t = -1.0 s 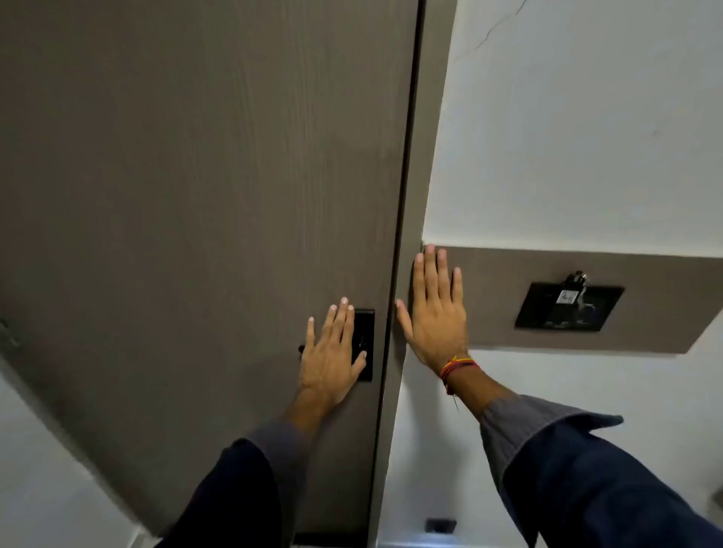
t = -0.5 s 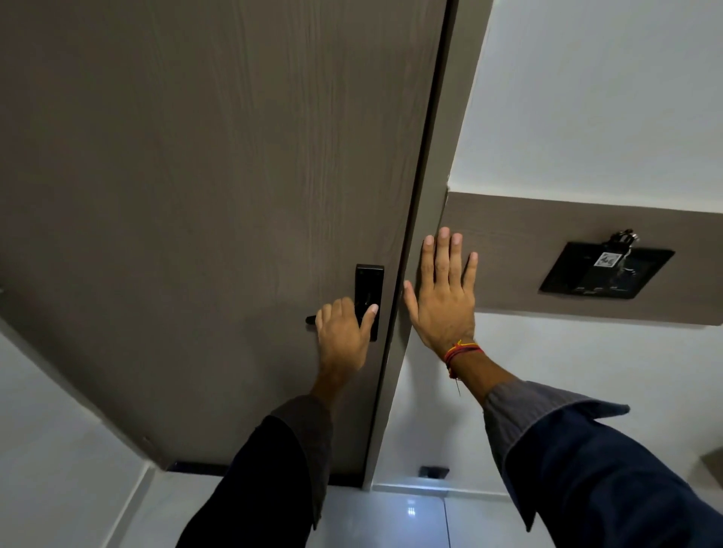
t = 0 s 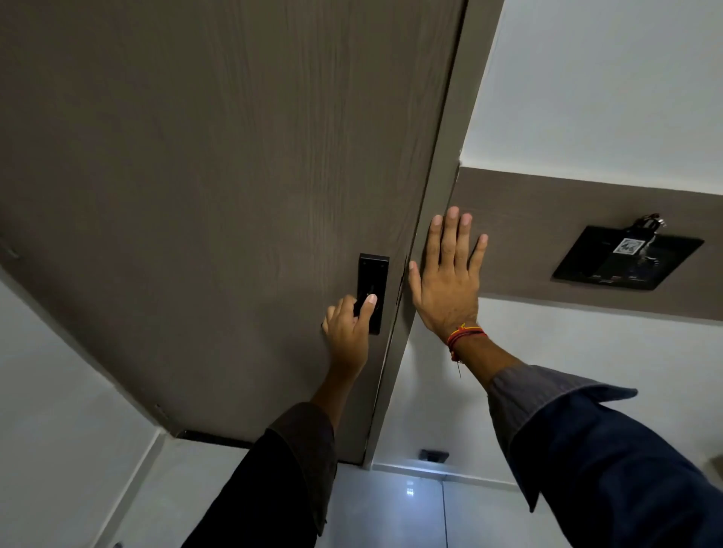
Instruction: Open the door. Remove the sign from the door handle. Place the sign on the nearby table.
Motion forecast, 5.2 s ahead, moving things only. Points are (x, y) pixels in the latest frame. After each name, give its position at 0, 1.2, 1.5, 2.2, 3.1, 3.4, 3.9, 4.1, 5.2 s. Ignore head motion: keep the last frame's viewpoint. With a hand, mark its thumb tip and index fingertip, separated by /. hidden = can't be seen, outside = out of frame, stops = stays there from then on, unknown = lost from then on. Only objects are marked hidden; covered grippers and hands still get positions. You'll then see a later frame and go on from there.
brown wooden door with black lever handle: (249, 215) (227, 283) (208, 300) (173, 337) (150, 325) stops
white do-not-disturb hanger sign: hidden (630, 480) (630, 480) (503, 515) (489, 452) (577, 440) outside outside outside
left hand: (369, 299)/(364, 319) (358, 389)/(329, 376) (345, 433)/(311, 406) (331, 491)/(271, 467) (418, 486)/(364, 487) (462, 413)/(399, 384) (667, 441)/(654, 452) outside outside
right hand: (416, 258)/(448, 216) (422, 323)/(432, 261) (396, 349)/(399, 285) (354, 369)/(335, 362) (353, 329)/(348, 327) (458, 330)/(478, 341) (714, 441)/(710, 440) outside outside

